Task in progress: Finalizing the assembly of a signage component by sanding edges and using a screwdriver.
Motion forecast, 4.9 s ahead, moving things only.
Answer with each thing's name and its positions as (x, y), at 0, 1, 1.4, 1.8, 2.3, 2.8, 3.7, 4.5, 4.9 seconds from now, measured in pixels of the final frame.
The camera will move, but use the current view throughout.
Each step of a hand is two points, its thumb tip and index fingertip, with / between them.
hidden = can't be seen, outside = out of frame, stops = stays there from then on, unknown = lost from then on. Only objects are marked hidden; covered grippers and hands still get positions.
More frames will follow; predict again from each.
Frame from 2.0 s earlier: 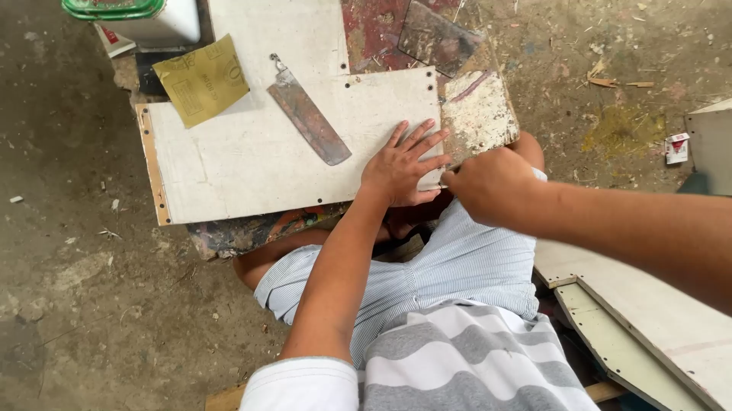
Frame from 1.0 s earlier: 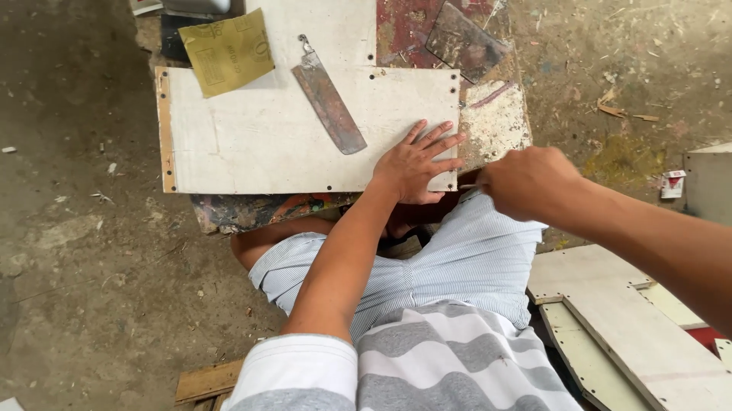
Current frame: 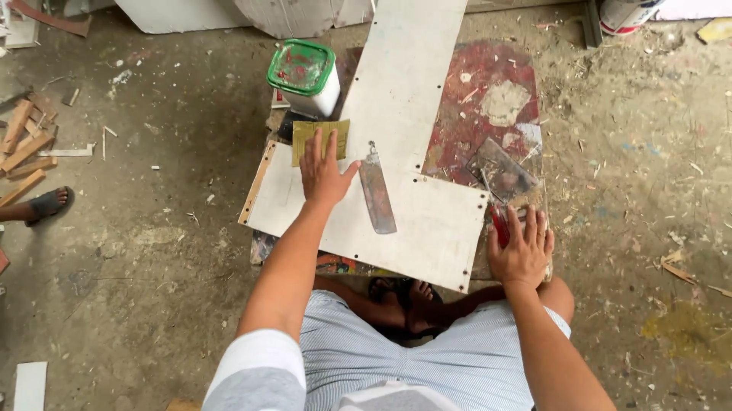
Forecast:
white wooden number 1 sign: (403, 86) (403, 86) (403, 86) (403, 86) (403, 86) (403, 86) (393, 78) (393, 70) (389, 79)
yellow sandpaper sheet: (320, 142) (495, 130) stops
long rusty metal scraper blade: (376, 194) (376, 194) (376, 193) (381, 180) (384, 138) (456, 148) (446, 168) stops
left hand: (358, 163)/(335, 132) (402, 196)/(388, 173) (388, 198)/(376, 173) (395, 194)/(385, 177) (384, 162)/(381, 140) (454, 146)/(460, 132) (239, 213)/(249, 235) (228, 214)/(239, 227) (226, 209)/(235, 213)
right hand: (490, 230)/(510, 208) (491, 227)/(509, 208) (491, 228)/(508, 208) (491, 228)/(507, 208) (492, 228)/(508, 210) (493, 229)/(509, 209) (493, 228)/(508, 210) (521, 224)/(533, 207) (477, 236)/(489, 238)

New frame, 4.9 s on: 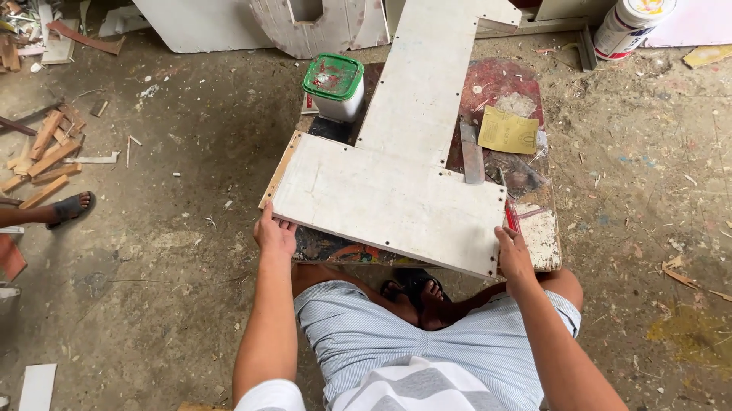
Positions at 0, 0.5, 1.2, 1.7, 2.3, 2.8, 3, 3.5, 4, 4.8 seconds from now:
white wooden number 1 sign: (419, 86) (419, 81) (401, 63) (429, 46) (425, 37) (405, 57) (395, 71) (427, 201) (417, 169) (424, 141)
left hand: (266, 200)/(270, 206) (254, 178)/(256, 178) (195, 248)/(209, 220) outside (324, 63)/(322, 59) (363, 136)/(353, 140) (378, 140)/(366, 168) (456, 252)/(452, 255) (439, 206)/(433, 211) (449, 166)/(447, 177)
right hand: (496, 226)/(505, 232) (481, 227)/(490, 238) (484, 256)/(502, 252) (594, 254)/(604, 217) (671, 171)/(684, 153) unknown

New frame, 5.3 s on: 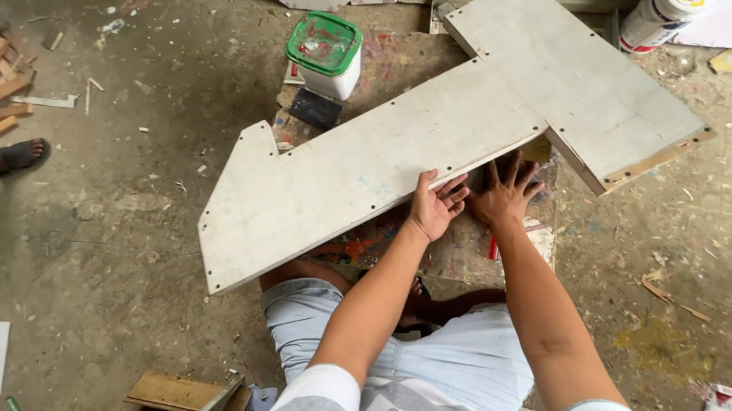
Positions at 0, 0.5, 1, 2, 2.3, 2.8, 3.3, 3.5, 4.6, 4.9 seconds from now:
white wooden number 1 sign: (432, 131) (430, 132) (426, 130) (422, 139) (422, 139) (418, 148) (425, 154) (426, 151) (488, 109) (459, 104)
red-handled screwdriver: (494, 242) (494, 242) (494, 242) (484, 244) (482, 245) (481, 264) (553, 251) (542, 233) (476, 228) (464, 201)
yellow sandpaper sheet: (535, 150) hidden hidden (477, 222) (426, 264) stops
left hand: (437, 167)/(453, 175) (452, 170)/(450, 179) (434, 174)/(447, 178) (460, 194)/(460, 214) (341, 192)/(341, 189) (234, 231)/(237, 237) (242, 250)/(245, 248) (250, 253)/(247, 256) (338, 257)/(348, 270) (332, 253)/(346, 266)
right hand: (460, 189)/(491, 158) (458, 197)/(477, 167) (505, 161)/(528, 148) (483, 248)/(496, 232) (485, 249)/(496, 235) (491, 264)/(495, 252) (552, 249)/(557, 247) (542, 232)/(541, 235) (462, 217)/(478, 231) (448, 193)/(470, 204)

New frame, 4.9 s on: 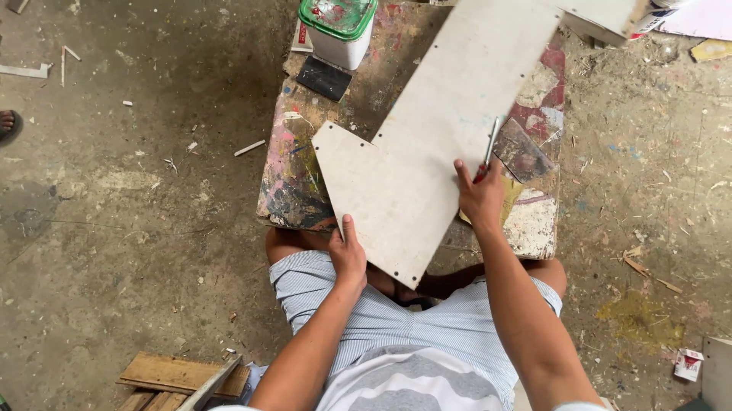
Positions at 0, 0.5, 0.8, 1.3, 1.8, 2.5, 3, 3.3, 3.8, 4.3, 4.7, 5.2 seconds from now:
white wooden number 1 sign: (475, 71) (474, 74) (470, 80) (476, 85) stops
red-handled screwdriver: (486, 162) (535, 192) (534, 192) (578, 203) (603, 270) (628, 254) (417, 177) (382, 170) (378, 163) (366, 156) (359, 147) hidden
yellow sandpaper sheet: (507, 196) (507, 196) (491, 203) (517, 192) (525, 187) stops
left hand: (347, 218)/(359, 233) (380, 231)/(385, 254) (385, 231)/(388, 256) (377, 229)/(368, 267) (349, 185)/(340, 164) (361, 185)/(348, 157) (360, 176)/(347, 158) (361, 177)/(347, 155) (363, 178)/(347, 154) (361, 176)/(347, 154) (358, 172)/(347, 153) (370, 163)/(360, 150)
right hand: (460, 161)/(479, 173) (503, 191)/(525, 201) (500, 202)/(529, 205) (549, 200)/(564, 208) (586, 261)/(584, 269) (621, 267)/(619, 259) (419, 188)/(424, 173) (382, 173)/(385, 167) (380, 160)/(384, 158) (369, 161)/(364, 159) (343, 127)/(354, 127) (354, 115)/(340, 148)

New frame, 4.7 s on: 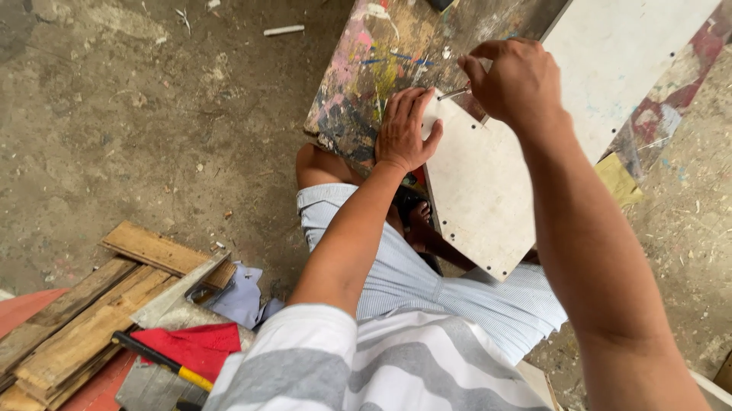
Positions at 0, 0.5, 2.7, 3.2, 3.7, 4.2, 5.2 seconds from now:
left hand: (440, 118)/(432, 89) (446, 107)/(443, 87) (441, 106)/(435, 85) (438, 104)/(434, 84) (442, 108)/(437, 83) (435, 112)/(432, 86) (453, 108)/(440, 77)
right hand: (458, 58)/(466, 62) (499, 51)/(457, 88) (491, 4)/(479, 43) (479, 13)/(473, 48) (467, 19)/(463, 53) (500, 26)/(477, 53) (461, 89)/(481, 97)

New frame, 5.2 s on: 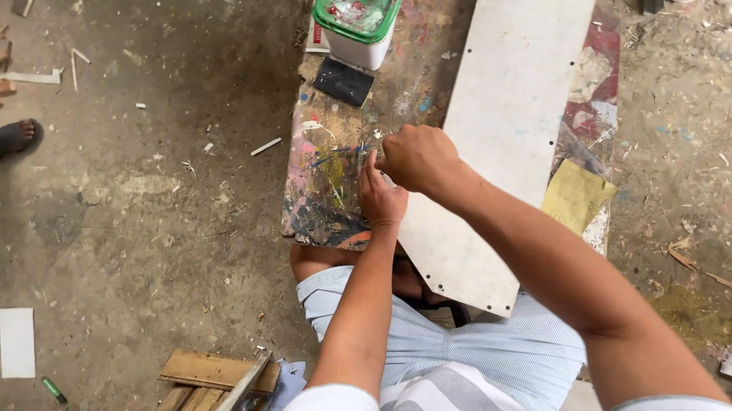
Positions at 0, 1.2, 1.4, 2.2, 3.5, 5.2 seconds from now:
left hand: (398, 172)/(374, 154) (385, 168)/(382, 158) (385, 168)/(382, 159) (393, 170)/(384, 162) (389, 173)/(386, 164) (394, 172)/(396, 162)
right hand: (382, 165)/(404, 164) (366, 168)/(376, 148) (388, 165)/(377, 161) (388, 168)/(377, 161) (389, 166)/(376, 153) unknown

